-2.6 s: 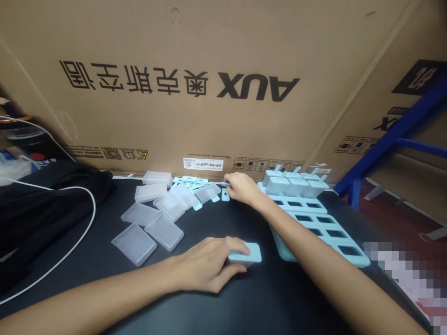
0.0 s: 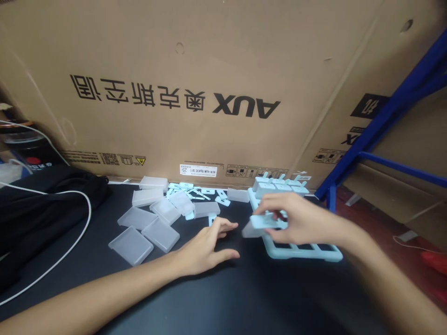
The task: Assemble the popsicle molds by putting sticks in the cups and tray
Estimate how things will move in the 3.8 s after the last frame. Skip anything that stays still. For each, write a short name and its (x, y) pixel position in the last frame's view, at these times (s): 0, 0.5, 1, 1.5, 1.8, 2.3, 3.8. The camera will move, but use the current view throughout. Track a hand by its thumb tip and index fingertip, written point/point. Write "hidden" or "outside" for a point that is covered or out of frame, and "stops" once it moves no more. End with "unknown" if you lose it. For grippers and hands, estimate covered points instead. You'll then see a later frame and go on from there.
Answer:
translucent popsicle cup: (254, 229) (305, 202) stops
light blue slotted lid: (267, 221) (313, 195) (306, 196) stops
light blue popsicle stick: (275, 216) hidden hidden hidden (312, 191) stops
translucent popsicle cup: (237, 195) (237, 195) (237, 195) (237, 195) (235, 195) (244, 198) (242, 237)
light blue slotted lid: (212, 218) (212, 218) (212, 218) (212, 218) (212, 218) (212, 220) (222, 238)
left hand: (237, 255)/(233, 229) (285, 261)/(285, 235) (290, 263)/(284, 235) (289, 266)/(284, 229) (212, 261)/(215, 251) (210, 247)/(213, 231) (226, 256)/(221, 225)
right hand: (273, 227)/(260, 219) (317, 200)/(310, 198) (314, 201)/(305, 196) (289, 192)/(286, 188) (242, 197)/(239, 193) (244, 209)/(246, 196) (243, 248)/(233, 230)

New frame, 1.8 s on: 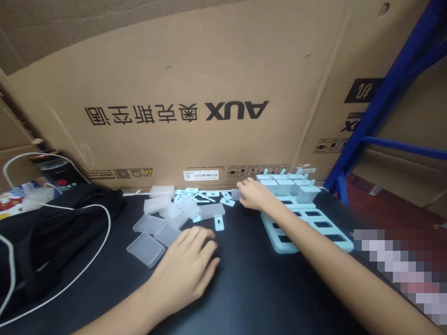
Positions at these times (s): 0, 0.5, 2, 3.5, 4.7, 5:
translucent popsicle cup: (237, 195) (244, 196) (242, 233) (224, 239) stops
light blue slotted lid: (219, 223) (216, 220) (225, 236) (222, 233) (228, 227) (224, 227)
light blue popsicle stick: hidden hidden hidden hidden (229, 195) (222, 214)
left hand: (216, 257)/(219, 248) (215, 245)/(216, 230) (230, 252)/(223, 224) (223, 242)/(222, 237) (223, 240)/(216, 231) (224, 240)/(212, 236)
right hand: (243, 196)/(241, 192) (245, 207)/(246, 195) (244, 244)/(233, 227) (209, 197)/(201, 196) (231, 203)/(230, 199) (231, 224)/(228, 223)

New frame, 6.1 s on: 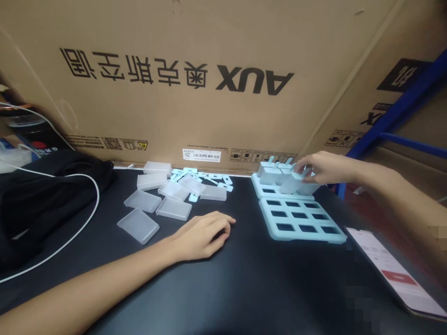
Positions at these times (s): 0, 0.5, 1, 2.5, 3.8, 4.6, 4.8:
translucent popsicle cup: (214, 194) (214, 194) (214, 194) (243, 215) (232, 220) (238, 224) (240, 225)
light blue slotted lid: hidden hidden hidden hidden (224, 216) (228, 221) (230, 224)
left hand: (226, 235)/(228, 236) (225, 237)/(226, 239) (216, 222)/(215, 216) (220, 183)/(221, 178) (225, 208)/(224, 226) (229, 217)/(235, 221) (232, 219)/(236, 221)

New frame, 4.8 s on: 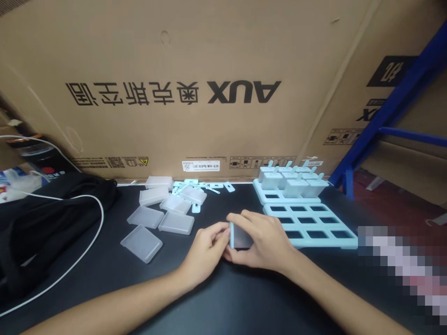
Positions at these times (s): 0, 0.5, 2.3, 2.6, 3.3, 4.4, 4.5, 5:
translucent popsicle cup: (242, 236) (280, 183) (223, 280) (223, 280) (223, 279) (219, 278) (218, 275) (201, 234)
light blue slotted lid: (232, 235) (283, 176) (230, 281) (229, 281) (229, 279) (224, 278) (223, 275) (208, 227)
left hand: (233, 230)/(238, 232) (243, 249)/(248, 252) (221, 280)/(240, 267) (222, 279)/(240, 266) (222, 278)/(239, 264) (235, 294)/(235, 261) (234, 291)/(234, 257) (226, 252)/(209, 212)
right hand: (230, 245)/(228, 220) (272, 182)/(285, 172) unknown

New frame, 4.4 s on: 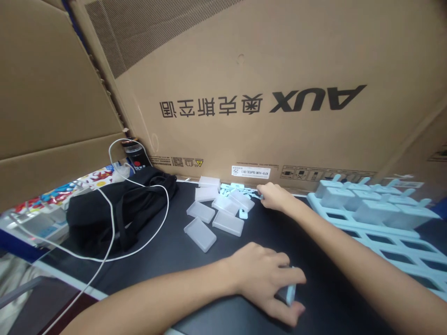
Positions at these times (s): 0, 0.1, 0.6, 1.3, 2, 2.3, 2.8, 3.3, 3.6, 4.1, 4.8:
translucent popsicle cup: (282, 291) (281, 288) (265, 240) (262, 236) (275, 235) (294, 234) (340, 202) (338, 206) (337, 203) (347, 212) (347, 212)
light blue slotted lid: (291, 293) (290, 289) (275, 235) (273, 228) (283, 223) (309, 225) (347, 193) (344, 198) (347, 199) (351, 202) (351, 202)
light blue popsicle stick: (256, 193) (254, 193) (277, 197) (300, 201) (285, 211) (315, 220) hidden hidden hidden (354, 194) (354, 194)
translucent popsicle cup: (242, 202) (242, 202) (242, 202) (242, 202) (242, 202) (242, 202) (242, 202) (242, 202) (246, 198) (253, 193) (276, 209)
light blue slotted lid: hidden hidden (279, 208) (279, 208) (279, 208) (279, 208) (279, 208) (279, 208) (279, 208) (281, 210) (287, 225)
left hand: (305, 315)/(299, 279) (304, 312)/(298, 275) (293, 266)/(270, 220) (278, 247)/(268, 208) (278, 238)/(276, 209) (284, 248)/(277, 215) (286, 261)/(289, 259) (284, 260)/(284, 252) (265, 215)/(261, 199) (249, 201)/(253, 187) (270, 212)/(264, 198)
right hand: (266, 198)/(260, 195) (267, 200)/(262, 196) (289, 211)/(284, 207) (294, 214)/(294, 209) (279, 226)/(282, 220) (314, 232)/(304, 223) (358, 203)/(350, 196) (357, 205)/(346, 199) (327, 199)/(325, 188) (288, 211)/(286, 215) (290, 230)/(279, 228)

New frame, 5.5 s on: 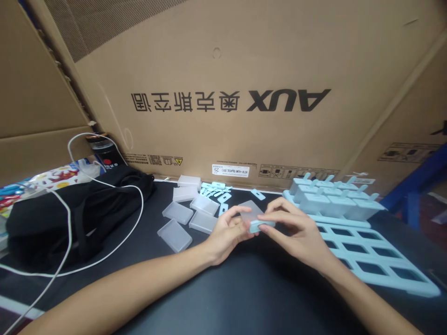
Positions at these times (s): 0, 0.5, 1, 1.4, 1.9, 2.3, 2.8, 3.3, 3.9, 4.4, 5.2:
translucent popsicle cup: (250, 213) (252, 212) (251, 209) (250, 211) (267, 239) (248, 258) (259, 271) (250, 265) (249, 235) (256, 241) (383, 228)
light blue slotted lid: (261, 225) (261, 220) (258, 217) (259, 220) (273, 254) (261, 259) (275, 280) (264, 270) (256, 228) (258, 228) (397, 219)
light blue popsicle stick: hidden hidden hidden hidden hidden hidden hidden hidden (264, 201) (260, 211) (406, 209)
left hand: (251, 221)/(250, 210) (258, 234)/(250, 203) (257, 229)/(246, 200) (259, 233)/(250, 207) (266, 269)/(268, 231) (259, 262)/(258, 245) (269, 302)/(271, 250) (269, 284)/(272, 254) (261, 244)/(251, 206) (260, 242)/(253, 211) (264, 272)/(270, 275)
right hand: (265, 225)/(257, 218) (263, 224)/(262, 209) (264, 218)/(264, 208) (262, 223)/(261, 208) (267, 262)/(254, 228) (275, 248)/(252, 253) (229, 195)/(225, 193) (237, 193)/(230, 188) (262, 220)/(257, 209) (264, 232)/(254, 216) (409, 222)/(390, 217)

